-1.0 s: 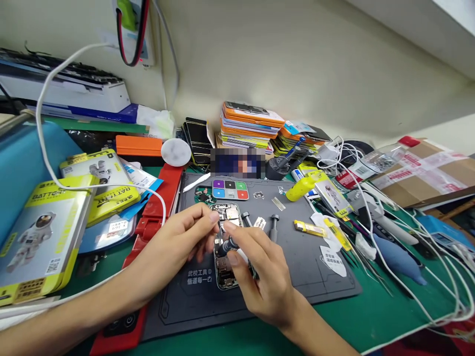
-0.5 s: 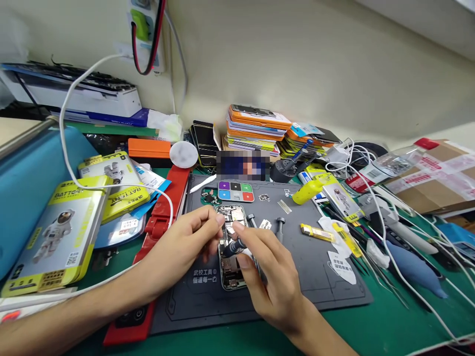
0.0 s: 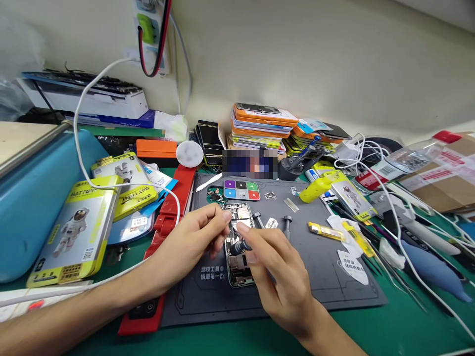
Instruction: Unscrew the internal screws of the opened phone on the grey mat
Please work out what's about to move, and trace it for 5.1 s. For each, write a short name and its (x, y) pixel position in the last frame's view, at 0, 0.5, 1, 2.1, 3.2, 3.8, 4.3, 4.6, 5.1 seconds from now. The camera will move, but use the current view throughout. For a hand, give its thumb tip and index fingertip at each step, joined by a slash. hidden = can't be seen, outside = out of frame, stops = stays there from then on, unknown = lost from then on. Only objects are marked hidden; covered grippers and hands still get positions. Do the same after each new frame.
grey precision screwdriver: (240, 246) (238, 245) (301, 228) (295, 229) (292, 228) (292, 227) (288, 225) stops
left hand: (237, 209)/(223, 236) (237, 211)/(226, 237) (244, 229)/(245, 238) (250, 236)/(252, 246) (251, 236)/(256, 245) (251, 235)/(257, 243) (252, 238)/(257, 246) (252, 237)/(258, 245) (252, 241)/(259, 250)
right hand: (254, 250)/(239, 225) (250, 250)/(239, 222) (289, 234)/(328, 204) (289, 235)/(324, 203) (291, 232)/(321, 202) (289, 229)/(316, 202) (289, 228)/(312, 200) (288, 229)/(314, 203) (288, 225)/(307, 198)

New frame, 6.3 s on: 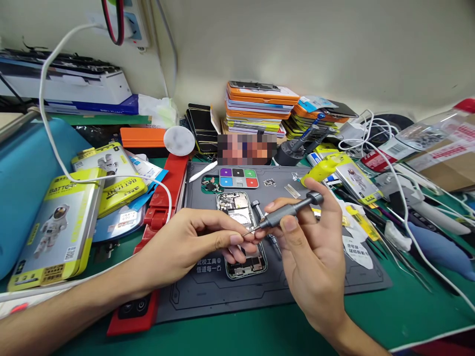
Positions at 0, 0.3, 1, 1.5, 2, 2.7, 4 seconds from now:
grey precision screwdriver: (285, 212) (282, 210) (272, 220) (250, 228) (244, 228) (241, 233) (241, 232)
left hand: (250, 233)/(260, 243) (250, 232)/(261, 239) (221, 193)/(234, 198) (224, 195)/(234, 202) (229, 198)/(240, 197) (234, 206)/(243, 208) (230, 194)/(226, 224)
right hand: (288, 212)/(306, 181) (286, 209)/(300, 179) (275, 225)/(291, 188) (248, 238)/(258, 207) (250, 240)/(248, 206) (250, 237)/(239, 211) (254, 235)/(238, 207)

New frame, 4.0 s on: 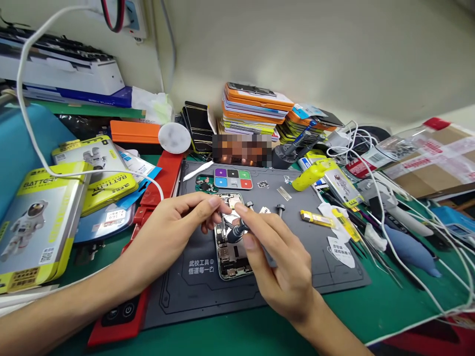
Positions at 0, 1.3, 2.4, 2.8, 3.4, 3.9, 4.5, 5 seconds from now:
grey precision screwdriver: (237, 232) (280, 216) (272, 210) (273, 211) (271, 212) stops
left hand: (226, 194)/(222, 225) (239, 231)/(242, 238) (238, 229)/(244, 237) (239, 230)/(248, 230) (240, 234)/(249, 234) (241, 236)/(253, 232) (240, 238)/(252, 238) (239, 228)/(249, 223)
right hand: (249, 235)/(236, 208) (274, 221)/(298, 190) (274, 211)/(286, 186) (276, 211)/(288, 186) (276, 210)/(285, 185) (274, 210)/(282, 184) (274, 210)/(281, 185) (277, 205)/(278, 179)

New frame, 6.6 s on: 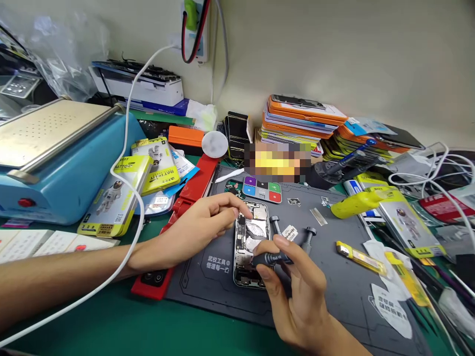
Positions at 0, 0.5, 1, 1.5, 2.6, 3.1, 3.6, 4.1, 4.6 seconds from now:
grey precision screwdriver: (269, 259) (261, 262) (263, 266) (266, 261) (261, 269) (263, 264) (260, 262) stops
left hand: (241, 210)/(249, 217) (243, 212)/(250, 220) (248, 219)/(252, 231) (240, 241)/(239, 249) (225, 276)/(239, 271) (225, 274)/(238, 269) (225, 267)/(238, 267) (226, 245)/(243, 243) (235, 252)/(233, 262)
right hand: (267, 269)/(279, 241) (263, 277)/(271, 243) (282, 281)/(262, 249) (282, 264)/(271, 238) (269, 273)/(259, 254) (266, 275)/(264, 245) (273, 268)/(264, 243) (267, 264)/(258, 240) (263, 268)/(258, 241)

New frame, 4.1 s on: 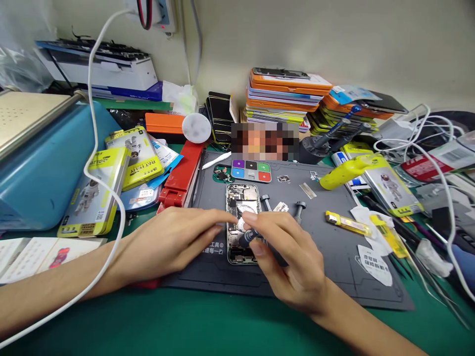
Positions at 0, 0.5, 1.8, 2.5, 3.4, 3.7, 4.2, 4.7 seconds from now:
grey precision screwdriver: (248, 237) (248, 234) (301, 220) (286, 217) (274, 215) stops
left hand: (216, 227)/(234, 223) (226, 233)/(226, 243) (229, 214)/(234, 215) (241, 227)/(246, 208) (240, 231)/(249, 219) stops
right hand: (257, 239)/(244, 216) (254, 243)/(243, 217) (290, 229)/(328, 192) (283, 222)/(303, 189) (279, 215)/(290, 183) stops

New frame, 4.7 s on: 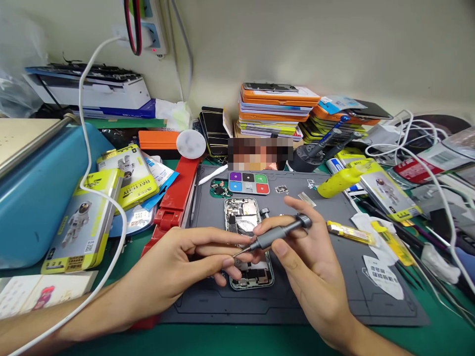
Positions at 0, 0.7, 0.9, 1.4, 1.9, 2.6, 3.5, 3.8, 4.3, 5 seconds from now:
grey precision screwdriver: (275, 233) (273, 236) (274, 236) (274, 237) (300, 224) (253, 263) (243, 264) (235, 266) (242, 269) hidden
left hand: (239, 255)/(252, 241) (242, 259)/(251, 234) (243, 262)/(251, 234) (243, 260)/(252, 240) (224, 230)/(235, 209) (221, 233)/(239, 234) (223, 232)/(238, 238) (221, 231)/(237, 234) (229, 235)/(240, 243) (233, 240)/(242, 247)
right hand: (281, 234)/(288, 200) (280, 234)/(282, 201) (281, 234)/(284, 200) (279, 239)/(285, 202) (308, 224)/(319, 190) (247, 272)/(254, 244) (246, 274)/(245, 246) (250, 293)/(233, 249) (266, 275)/(235, 253) (250, 282)/(230, 263)

